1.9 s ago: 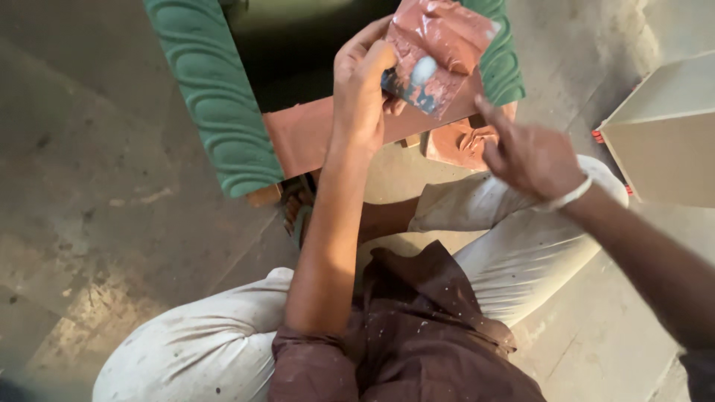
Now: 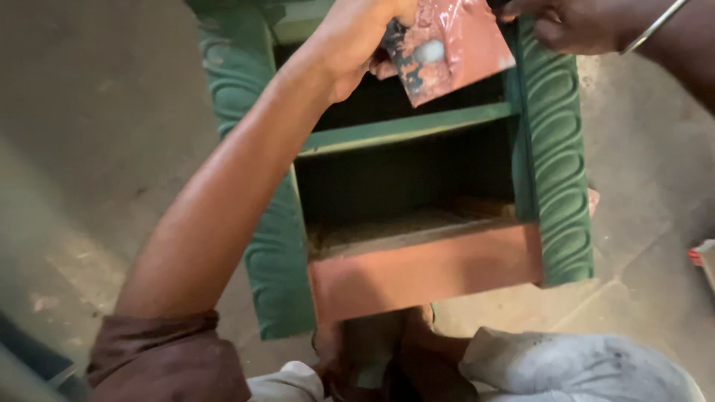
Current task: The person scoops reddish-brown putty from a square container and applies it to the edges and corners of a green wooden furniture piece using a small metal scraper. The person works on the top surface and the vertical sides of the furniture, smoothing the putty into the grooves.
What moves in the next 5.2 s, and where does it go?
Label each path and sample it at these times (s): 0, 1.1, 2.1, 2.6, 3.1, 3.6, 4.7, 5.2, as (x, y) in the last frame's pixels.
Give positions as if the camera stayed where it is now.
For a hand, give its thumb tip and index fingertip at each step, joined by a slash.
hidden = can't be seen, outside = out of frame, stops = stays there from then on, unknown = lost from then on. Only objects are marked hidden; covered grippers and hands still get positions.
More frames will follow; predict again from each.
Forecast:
putty-covered metal scraper: (449, 47) (418, 45) (425, 44) (443, 100) (421, 53) (429, 72) (429, 42) (428, 41)
left hand: (409, 10)/(404, 27) (381, 30)/(411, 29) (392, 25)/(416, 32) (412, 64)/(445, 56) (383, 26)/(418, 15) (403, 44)/(434, 43) (393, 21)/(421, 20) (395, 23)/(424, 23)
right hand: (538, 28)/(499, 8) outside outside (518, 90)/(462, 34) (545, 49)/(483, 45) (547, 5)/outside outside outside

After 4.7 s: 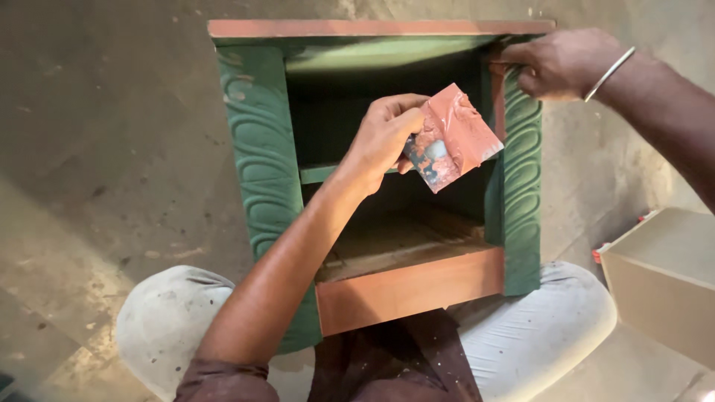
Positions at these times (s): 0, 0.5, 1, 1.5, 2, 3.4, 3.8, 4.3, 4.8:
putty-covered metal scraper: (451, 137) (452, 138) (457, 134) (457, 130) (461, 136) (448, 160) (443, 218) (431, 284) (423, 281)
left hand: (420, 116)/(444, 116) (423, 120)/(447, 121) (425, 117)/(448, 116) (426, 114)/(452, 112) (431, 117)/(456, 114) (415, 137)/(441, 128) (427, 184)/(456, 179) (438, 254)/(447, 258) (412, 250)/(429, 251)
right hand: (528, 80)/(496, 62) (541, 78)/(509, 57) (545, 134)/(497, 105) (538, 141)/(505, 120) (514, 194)/(501, 157) (520, 162)/(498, 151) (509, 239)/(488, 181) (483, 332)/(455, 276) (447, 380)/(421, 329)

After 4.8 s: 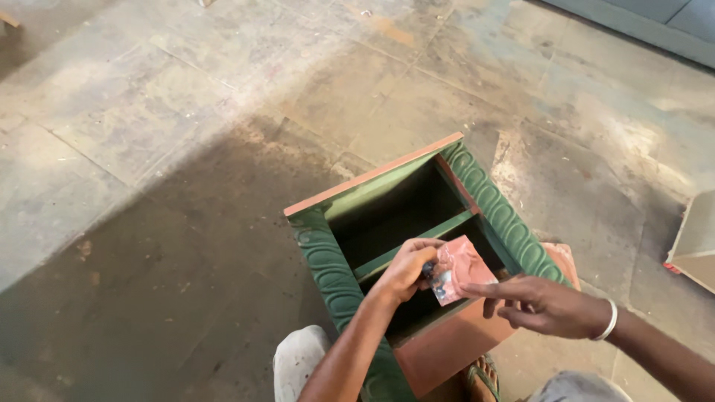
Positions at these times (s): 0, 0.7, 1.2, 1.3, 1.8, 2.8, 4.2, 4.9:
putty-covered metal scraper: (460, 270) (444, 236) (447, 234) (445, 232) (452, 235) (448, 235) (468, 251) (460, 246)
left hand: (440, 253)/(452, 250) (425, 223)/(437, 222) (428, 223)/(440, 223) (428, 224)/(439, 225) (434, 225)/(445, 226) (429, 225)/(441, 227) (448, 238)/(461, 234) (438, 235)/(453, 226)
right hand: (505, 313)/(463, 284) (506, 221)/(476, 220) (515, 207)/(476, 208) (523, 212)/(486, 215) (516, 201)/(481, 201) (536, 230)/(499, 233) (541, 250)/(500, 233) (555, 249)/(505, 237)

